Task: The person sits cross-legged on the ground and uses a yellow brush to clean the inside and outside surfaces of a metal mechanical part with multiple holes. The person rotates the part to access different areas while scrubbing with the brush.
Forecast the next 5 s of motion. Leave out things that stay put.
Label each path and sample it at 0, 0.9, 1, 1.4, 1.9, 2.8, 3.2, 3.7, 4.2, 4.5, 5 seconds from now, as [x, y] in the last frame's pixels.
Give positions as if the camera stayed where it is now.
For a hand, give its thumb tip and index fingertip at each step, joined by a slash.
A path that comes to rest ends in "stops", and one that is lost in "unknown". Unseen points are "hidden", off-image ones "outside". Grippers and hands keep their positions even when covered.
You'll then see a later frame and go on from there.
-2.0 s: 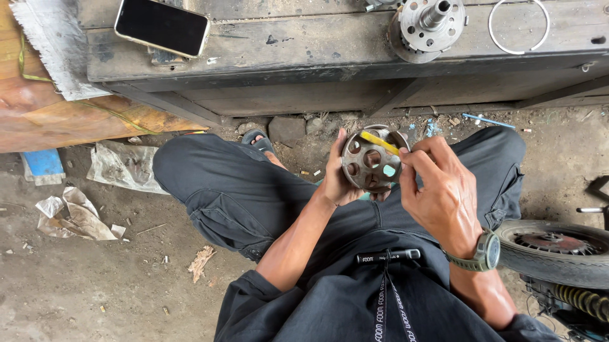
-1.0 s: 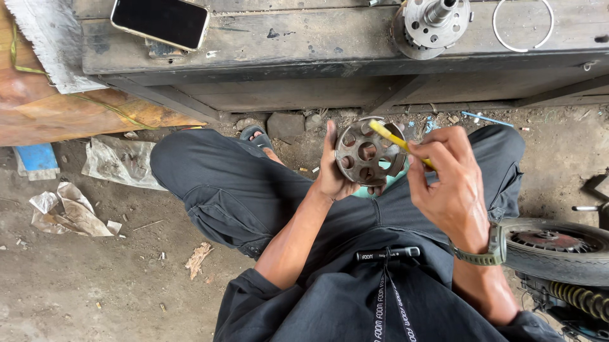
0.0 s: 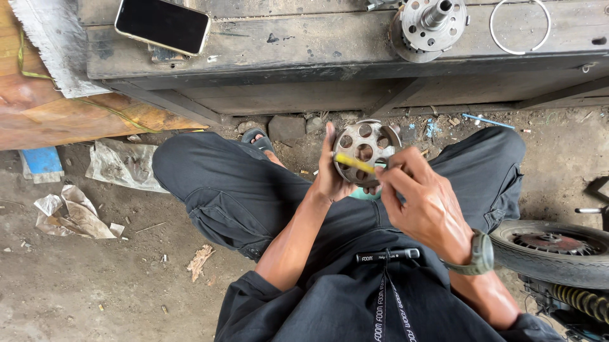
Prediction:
round metal clutch housing with holes: [366, 153] [368, 155] [372, 156] [371, 158] [370, 157] [365, 155] [365, 154] [364, 153] [368, 161] [369, 164] [371, 166]
yellow brush: [380, 172] [392, 156] [388, 153] [380, 149] [381, 145] [419, 146] [397, 151] [379, 160] [407, 148] stops
left hand: [327, 119]/[385, 136] [324, 123]/[388, 134] [334, 126]/[393, 134] [336, 125]/[389, 134] [334, 127]/[389, 139] [325, 118]/[380, 139] [326, 114]/[389, 134] [326, 117]/[382, 129] [337, 123]/[390, 142] [337, 123]/[392, 149] [345, 127]/[395, 149]
right hand: [382, 175]/[384, 184] [396, 161]/[391, 162] [394, 157]/[389, 158] [383, 153]/[381, 155] [385, 147]/[380, 149] [423, 149]/[418, 140] [402, 157]/[394, 151] [385, 166]/[379, 165] [398, 151]/[397, 161] [401, 151]/[401, 160] [393, 152]/[400, 163]

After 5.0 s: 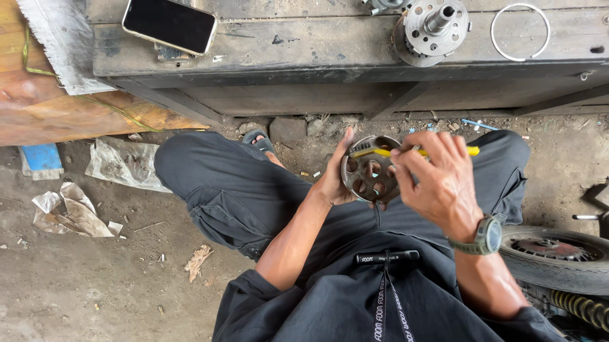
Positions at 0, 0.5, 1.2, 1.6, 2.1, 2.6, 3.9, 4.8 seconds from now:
round metal clutch housing with holes: [373, 168] [375, 169] [374, 157] [367, 145] [357, 147] stops
yellow brush: [413, 152] [418, 151] [416, 152] [405, 162] [397, 165] [396, 173] [400, 166] [395, 176]
left hand: [349, 128]/[397, 151] [351, 124]/[395, 163] [349, 128]/[387, 123] [332, 138]/[374, 105] [338, 158]/[363, 108] [350, 161]/[368, 111] [348, 153]/[362, 110] [348, 152]/[364, 112]
right hand: [395, 154]/[403, 166] [400, 153]/[406, 166] [415, 152]/[412, 145] [411, 163]/[407, 152] [395, 168]/[393, 158] [376, 172]/[381, 175] [380, 164]/[387, 166] [374, 173]/[379, 176]

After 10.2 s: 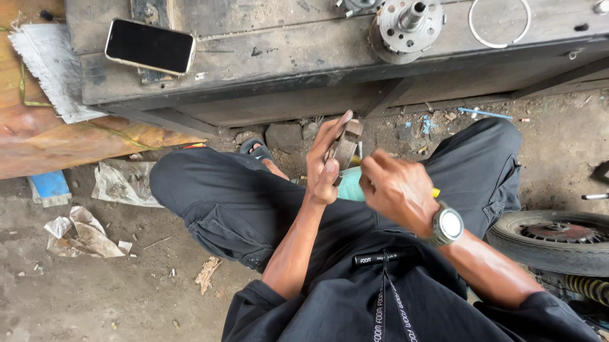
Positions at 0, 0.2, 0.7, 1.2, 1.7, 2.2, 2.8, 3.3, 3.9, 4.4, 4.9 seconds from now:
round metal clutch housing with holes: [344, 148] [344, 149] [345, 148] [332, 145] [337, 150] [336, 148] [339, 147] [339, 149] [345, 150] stops
yellow brush: [388, 173] [390, 168] [392, 166] [372, 166] [366, 183] [364, 178] [387, 158] [387, 168] stops
left hand: [331, 160]/[346, 114] [331, 162]/[346, 115] [335, 162]/[346, 115] [320, 159]/[324, 112] [327, 167]/[333, 118] [321, 169]/[332, 115] [327, 161]/[337, 113] [324, 165]/[346, 121] [328, 161]/[347, 119] stops
right hand: [368, 174]/[370, 175] [371, 167]/[374, 168] [370, 164]/[374, 163] [368, 166]/[371, 164] [356, 173]/[361, 173] [356, 173]/[364, 174] [371, 159]/[367, 156] [366, 167]/[366, 167] [361, 173]/[364, 170] [361, 171]/[363, 171] [363, 170]/[365, 166]

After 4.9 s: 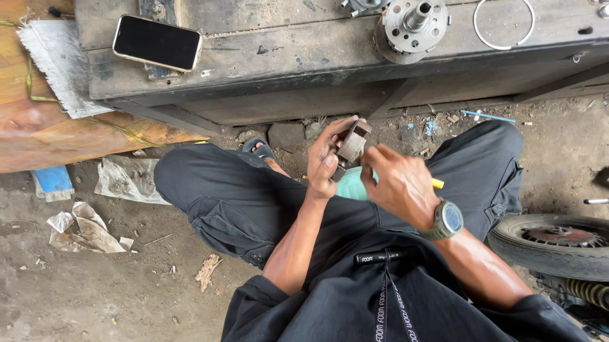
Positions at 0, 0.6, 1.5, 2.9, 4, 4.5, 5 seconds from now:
right hand: [367, 170]/[369, 166] [360, 174]/[364, 171] [368, 167]/[371, 165] [359, 174]/[359, 175] stops

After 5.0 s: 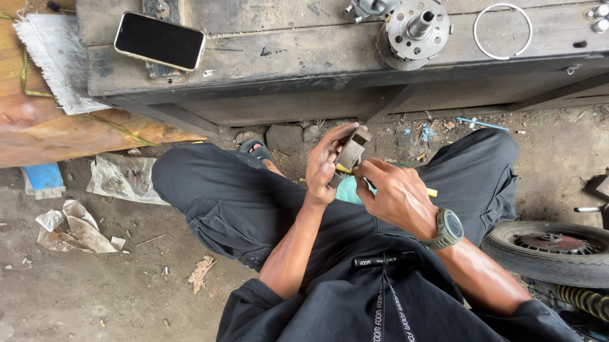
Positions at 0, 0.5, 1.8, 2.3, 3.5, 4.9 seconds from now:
right hand: [362, 180]/[361, 179] [359, 180]/[361, 178] [360, 180]/[362, 179] [360, 180]/[362, 179] [365, 175]/[369, 173] [369, 171]/[372, 170]

